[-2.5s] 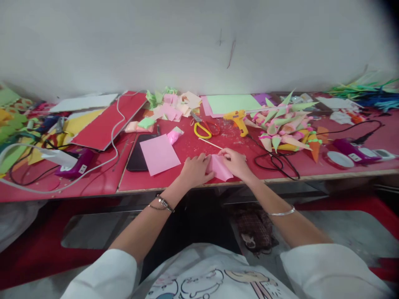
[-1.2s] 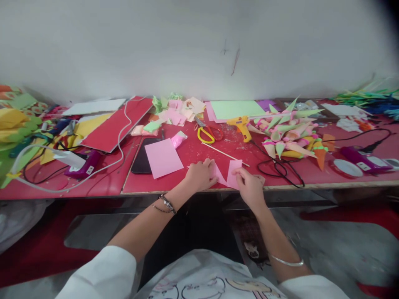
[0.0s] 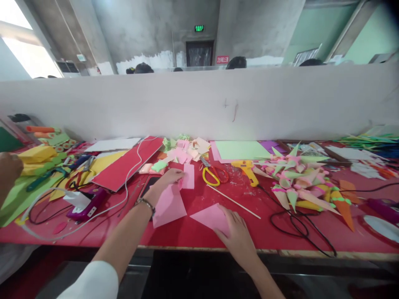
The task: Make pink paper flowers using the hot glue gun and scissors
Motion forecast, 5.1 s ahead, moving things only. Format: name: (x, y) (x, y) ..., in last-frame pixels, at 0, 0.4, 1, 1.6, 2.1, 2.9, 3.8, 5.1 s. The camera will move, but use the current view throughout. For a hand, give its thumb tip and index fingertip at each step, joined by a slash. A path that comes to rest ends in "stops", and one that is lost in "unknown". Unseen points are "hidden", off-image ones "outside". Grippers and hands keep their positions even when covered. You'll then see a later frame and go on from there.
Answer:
folded pink paper: (211, 218) (212, 217) (211, 213) (211, 232) (208, 224) stops
right hand: (218, 228)/(218, 207) (220, 226)/(217, 208) (224, 220)/(218, 219) (228, 239)/(218, 237) (223, 231)/(220, 236) (219, 219)/(223, 228) (219, 219)/(221, 224) (241, 239)/(231, 232)

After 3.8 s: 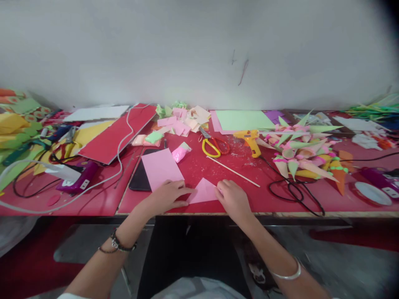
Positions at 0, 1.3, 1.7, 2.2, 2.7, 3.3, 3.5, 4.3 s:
folded pink paper: (204, 192) (207, 192) (206, 192) (208, 190) (209, 193) (201, 186) (201, 176) (213, 171)
left hand: (188, 202)/(195, 191) (187, 201)/(195, 188) (186, 203)/(196, 188) (195, 197)/(201, 180) (196, 202)/(202, 200) (194, 191)/(188, 191) (195, 183)/(190, 179) (205, 181)/(201, 174)
right hand: (217, 187)/(219, 192) (239, 204)/(229, 198) (235, 204)/(229, 196) (219, 198)/(216, 197) (219, 203)/(208, 185) (215, 187)/(217, 185) (214, 182)/(215, 182) (217, 179)/(213, 180)

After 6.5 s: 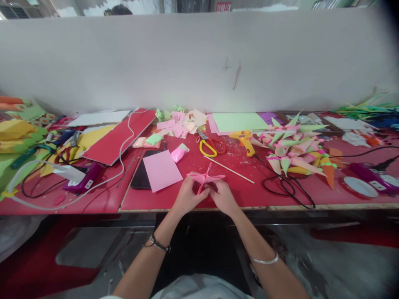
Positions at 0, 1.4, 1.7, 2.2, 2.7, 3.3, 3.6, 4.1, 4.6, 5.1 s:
folded pink paper: (204, 179) (206, 188) (210, 183) (210, 184) (210, 189) (212, 191) stops
left hand: (207, 188)/(205, 182) (207, 188)/(200, 197) (206, 186)/(203, 196) (205, 187)/(199, 199) (203, 192)/(208, 189) (209, 197)/(208, 196) (207, 195)/(204, 197) (205, 193)/(203, 198) stops
right hand: (207, 186)/(201, 183) (207, 187)/(207, 195) (212, 181)/(217, 190) (211, 183)/(218, 196) (213, 193)/(206, 189) (215, 199)/(209, 196) (215, 194)/(211, 194) (214, 189)/(215, 191) stops

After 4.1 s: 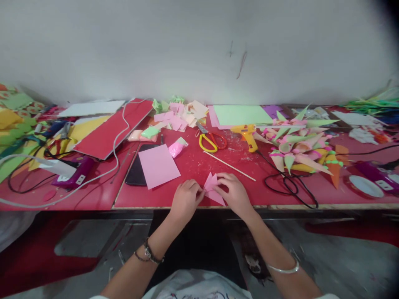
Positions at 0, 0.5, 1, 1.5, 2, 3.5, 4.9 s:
left hand: (204, 191)/(201, 195) (202, 189)/(201, 195) (201, 189)/(200, 193) (198, 193)/(205, 188) (207, 194)/(205, 190) (206, 188)/(203, 192) (206, 188)/(202, 182)
right hand: (213, 186)/(214, 189) (212, 184)/(216, 188) (213, 183)/(216, 186) (213, 184)/(210, 182) (218, 210)/(208, 191) (216, 184)/(221, 192) (210, 191)/(217, 173)

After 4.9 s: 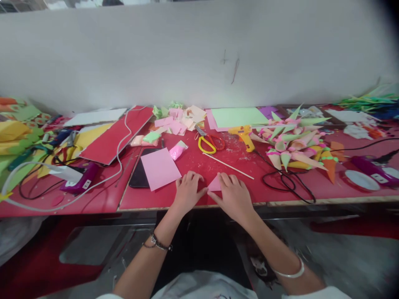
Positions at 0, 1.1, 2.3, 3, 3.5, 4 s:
folded pink paper: (216, 184) (213, 184) (210, 183) (194, 159) (194, 159) (192, 153)
pink paper sheet: (161, 169) (161, 169) (152, 164) (166, 170) (216, 184) (216, 187)
left hand: (206, 188)/(202, 182) (204, 189)/(202, 183) (137, 183)/(142, 175) (148, 188)/(152, 176) (204, 207)/(213, 191) (199, 174)/(199, 161)
right hand: (210, 190)/(216, 173) (222, 197)/(218, 190) (204, 169)/(199, 166) (194, 150)/(193, 136) (233, 188)/(215, 186) (234, 197)/(217, 191)

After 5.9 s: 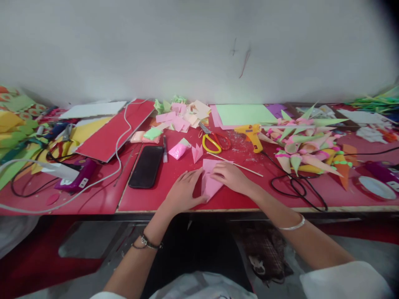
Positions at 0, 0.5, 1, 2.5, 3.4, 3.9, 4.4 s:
left hand: (208, 198)/(205, 170) (206, 192)/(204, 171) (207, 194)/(205, 172) (205, 200)/(208, 177) (202, 203)/(208, 175) unknown
right hand: (209, 177)/(210, 179) (207, 172)/(211, 177) (207, 172)/(210, 176) (207, 170)/(210, 174) (214, 203)/(204, 201) (230, 188)/(224, 183) (240, 176)/(236, 172)

